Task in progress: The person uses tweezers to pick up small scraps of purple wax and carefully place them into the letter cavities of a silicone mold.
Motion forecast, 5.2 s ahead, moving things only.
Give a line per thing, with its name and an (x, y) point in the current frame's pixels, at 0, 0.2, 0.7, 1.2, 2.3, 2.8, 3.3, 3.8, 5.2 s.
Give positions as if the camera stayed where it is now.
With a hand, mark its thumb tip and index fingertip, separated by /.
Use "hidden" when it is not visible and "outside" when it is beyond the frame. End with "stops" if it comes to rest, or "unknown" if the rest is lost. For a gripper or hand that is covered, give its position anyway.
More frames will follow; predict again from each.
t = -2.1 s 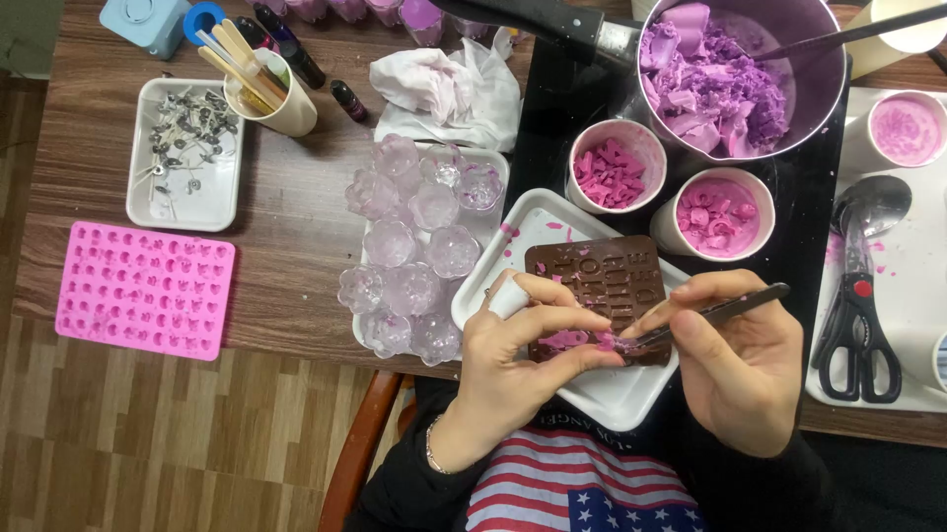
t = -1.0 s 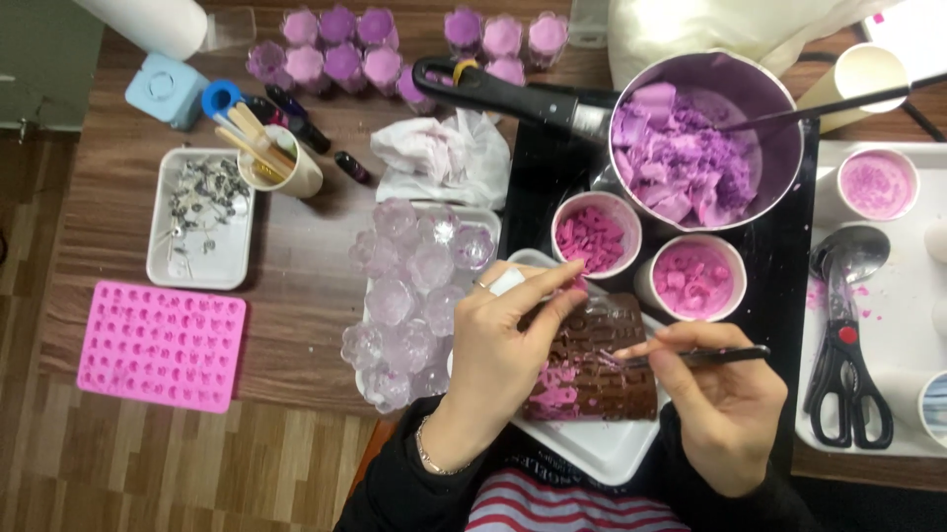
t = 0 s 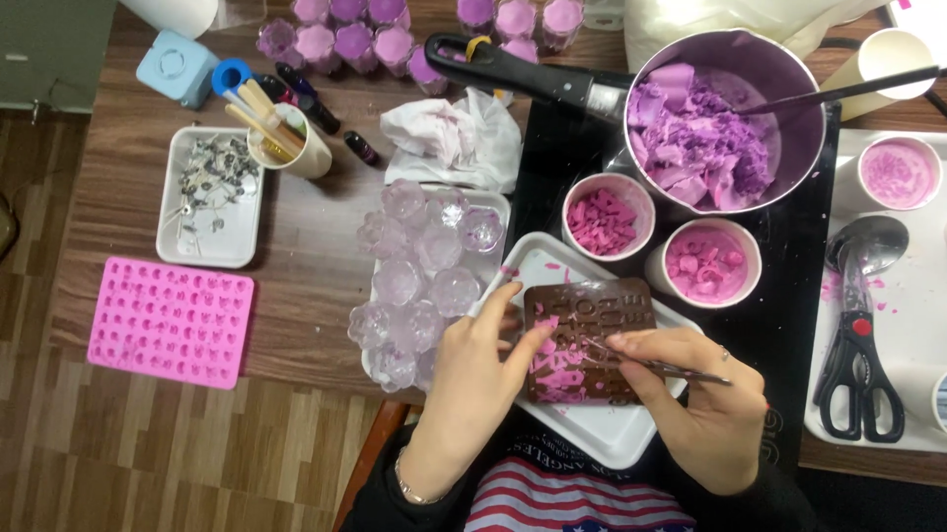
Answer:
brown silicone letter mold: (589, 341) (589, 340) (598, 341) (596, 338) (629, 325) (626, 351) (593, 354) (582, 343) (609, 304)
metal tweezers: (661, 366) (648, 371) (646, 369) (654, 373) (710, 374) (764, 416) (730, 403) (650, 409) (715, 415)
left hand: (550, 327)/(520, 284) (548, 335)/(519, 280) (553, 348)/(529, 281) (543, 340)/(518, 281) (526, 331)/(527, 302) (511, 346)/(514, 337) (516, 357)/(525, 334) (541, 378)/(561, 320) (535, 369)/(545, 321)
right hand: (624, 364)/(629, 344) (613, 367)/(617, 348) (614, 367)/(620, 350) (623, 364)/(630, 349) (653, 373)/(655, 334) (665, 359)/(683, 349) (663, 354)/(664, 343) (631, 360)/(612, 337) (658, 352)/(673, 329)

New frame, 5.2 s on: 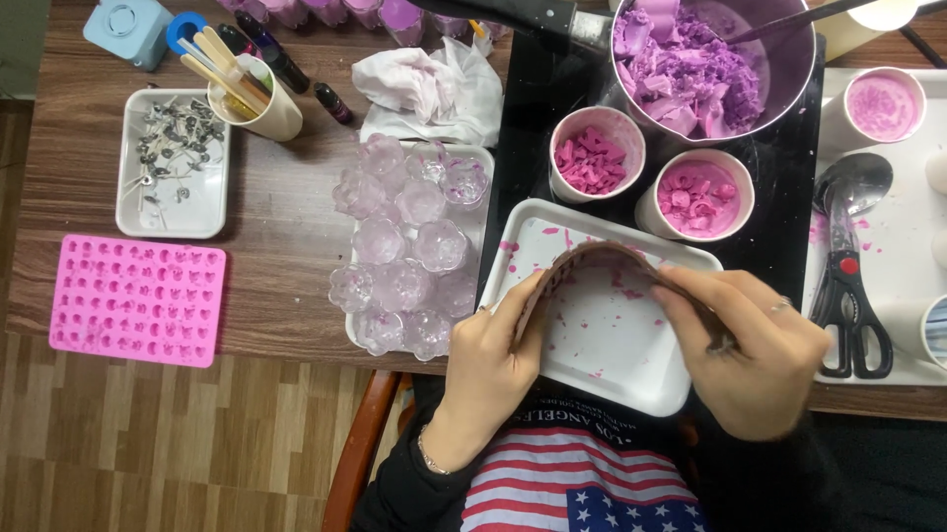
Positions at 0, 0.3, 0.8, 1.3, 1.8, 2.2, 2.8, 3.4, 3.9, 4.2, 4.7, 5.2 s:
brown silicone letter mold: (604, 254) (606, 254) (603, 280) (591, 281) (564, 282) (557, 284) (544, 283) (547, 284) (547, 283) (542, 278) (550, 277) (534, 270)
metal tweezers: (719, 343) (715, 340) (780, 323) (786, 289) (737, 299) (714, 315) (681, 369) (658, 371) hidden hidden hidden (790, 272)
flat pink wax piece: hidden hidden hidden hidden hidden hidden hidden (588, 320) (601, 332) (634, 319) (654, 299) (668, 259)
left hand: (532, 320)/(540, 269) (534, 311)/(540, 272) (523, 291)/(514, 259) (519, 310)/(510, 249) (550, 320)/(529, 268) (566, 322)/(538, 275) (568, 321)/(546, 279) (570, 320)/(554, 278) (556, 315)/(540, 276) (566, 323)/(546, 276) (570, 323)/(527, 269) (541, 307)/(500, 256)
right hand: (659, 286)/(673, 261) (653, 286)/(668, 263) (700, 273)/(713, 258) (706, 265)/(702, 245) (667, 280)/(666, 253) (658, 273)/(663, 244) (613, 324)/(613, 303) (596, 331)/(595, 298) (620, 343)/(615, 323) (649, 330)/(649, 308) (666, 323)/(671, 292) (684, 280)/(684, 243)

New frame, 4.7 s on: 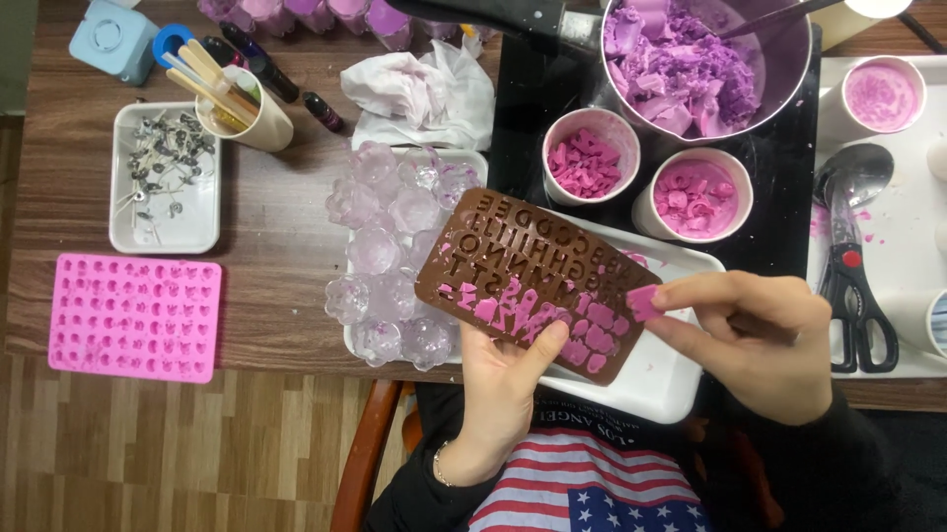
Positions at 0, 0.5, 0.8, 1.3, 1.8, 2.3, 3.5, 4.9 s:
brown silicone letter mold: (539, 284) (524, 276) (511, 273) (519, 269) (528, 267) (524, 264) (543, 260) (541, 268)
metal tweezers: hidden (778, 272) (744, 205) (717, 207) hidden hidden hidden hidden
flat pink wax piece: (644, 303) (655, 262) (639, 193) hidden hidden hidden hidden hidden
left hand: (560, 330)/(516, 276) (531, 314)/(489, 263) (536, 316)/(485, 258) (544, 318)/(494, 262) (564, 323)/(537, 276) (564, 318)/(550, 282) (563, 314)/(479, 243) (554, 316)/(487, 251)
right hand: (657, 326)/(660, 296) (672, 284)/(671, 245) (659, 206)/(659, 178) (643, 197)/(646, 153) (605, 333)/(595, 305) (597, 326)/(591, 299) (596, 308)/(595, 292) (615, 337)/(619, 318)

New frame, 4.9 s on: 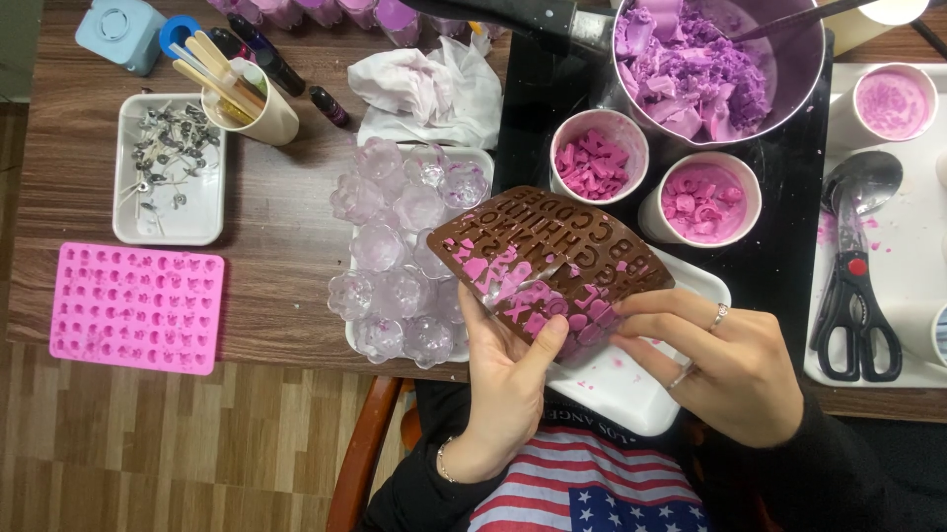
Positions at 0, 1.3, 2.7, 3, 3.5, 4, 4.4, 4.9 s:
metal tweezers: hidden hidden (709, 331) (706, 342) (755, 233) (675, 200) hidden hidden
small pink wax scrap: (602, 312) (609, 303) (657, 318) (669, 315) (658, 209) (619, 181) hidden hidden
left hand: (559, 319)/(492, 252) (562, 327)/(483, 255) (560, 329)/(488, 257) (562, 331)/(485, 254) (564, 331)/(487, 258) (566, 334)/(496, 262) (567, 329)/(503, 263) (574, 333)/(511, 261)
right hand: (621, 342)/(626, 324) (627, 322)/(624, 295) (668, 319)/(637, 285) (680, 326)/(651, 289) (664, 210)/(688, 190) (628, 187)/(623, 163) (612, 336)/(606, 303) (600, 338)/(596, 303)

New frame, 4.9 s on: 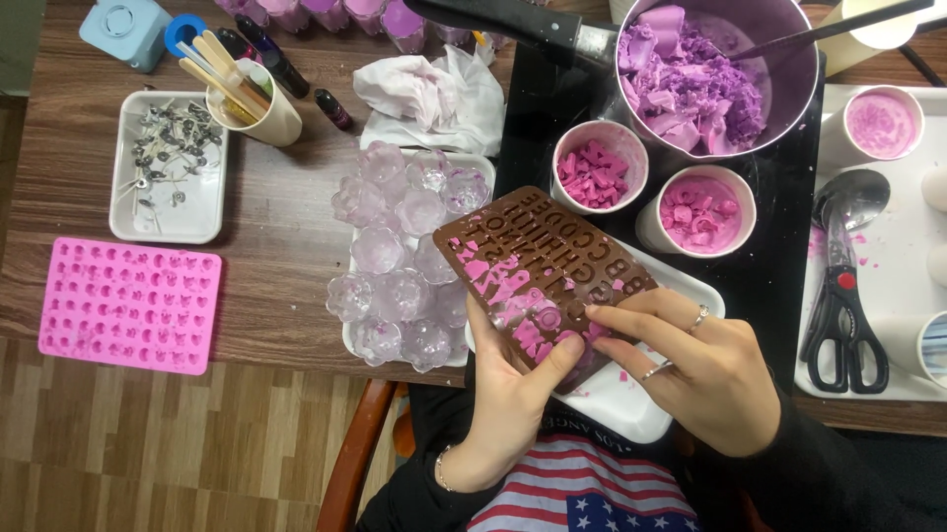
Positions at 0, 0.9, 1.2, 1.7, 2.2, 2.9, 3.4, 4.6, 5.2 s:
metal tweezers: hidden hidden hidden hidden hidden (736, 306) (738, 208) (699, 379) (695, 385)
small pink wax piece: hidden hidden hidden hidden (598, 329) (654, 323) (644, 199) hidden hidden
left hand: (574, 341)/(512, 268) (570, 336)/(507, 269) (575, 337)/(509, 268) (570, 336)/(498, 261) (572, 339)/(497, 263) (569, 337)/(488, 257) (567, 339)/(496, 260) (573, 337)/(510, 262) (577, 338)/(520, 267)
right hand: (599, 346)/(597, 311) (609, 348)/(617, 327) (603, 342)/(599, 309) (594, 340)/(604, 308) (598, 340)/(609, 315) (669, 332)/(662, 314) (654, 213)/(655, 192) (645, 358)/(616, 336) (659, 374)/(620, 352)

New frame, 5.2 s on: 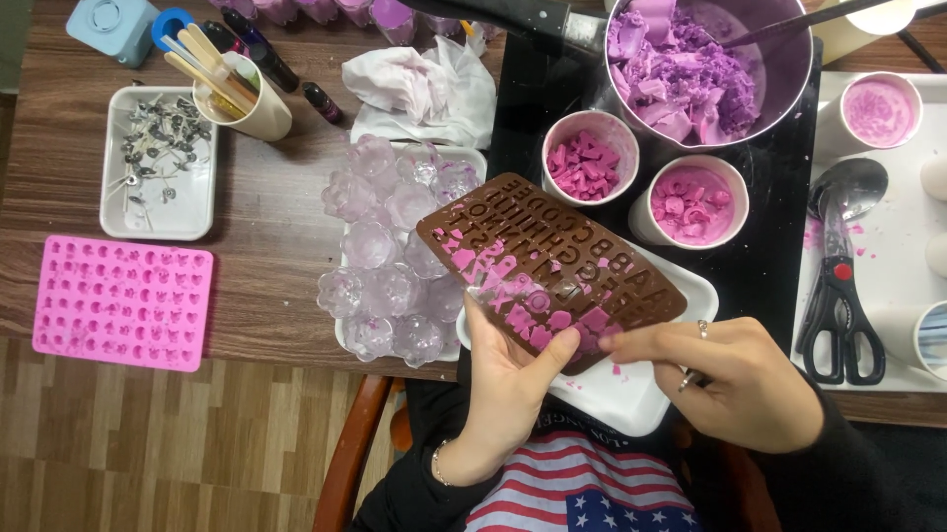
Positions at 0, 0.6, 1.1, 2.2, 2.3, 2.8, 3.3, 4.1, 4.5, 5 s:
metal tweezers: (692, 378) (673, 361) hidden (725, 342) (726, 342) (723, 341) (700, 370) (700, 308) (692, 327) (684, 332)
pink wax letter chunk: (595, 319) (599, 322) (606, 332) (649, 310) (650, 310) (650, 307) (619, 329) (592, 318) (593, 325) (601, 331)
left hand: (573, 332)/(515, 261) (578, 334)/(517, 260) (575, 334)/(516, 263) (599, 411)/(568, 291) (590, 419)/(594, 314) (541, 435)/(565, 352) (613, 362)/(616, 297) (592, 339)/(583, 302) (595, 346)/(583, 308) (603, 346)/(588, 313)
right hand: (656, 368)/(617, 346) (613, 339)/(606, 297) (613, 337)/(607, 310) (658, 320)/(659, 307) (661, 319)/(662, 307) (662, 317)/(660, 303) (632, 340)/(632, 322) (738, 286)/(671, 299) (694, 317)/(668, 315) (686, 320)/(664, 314)

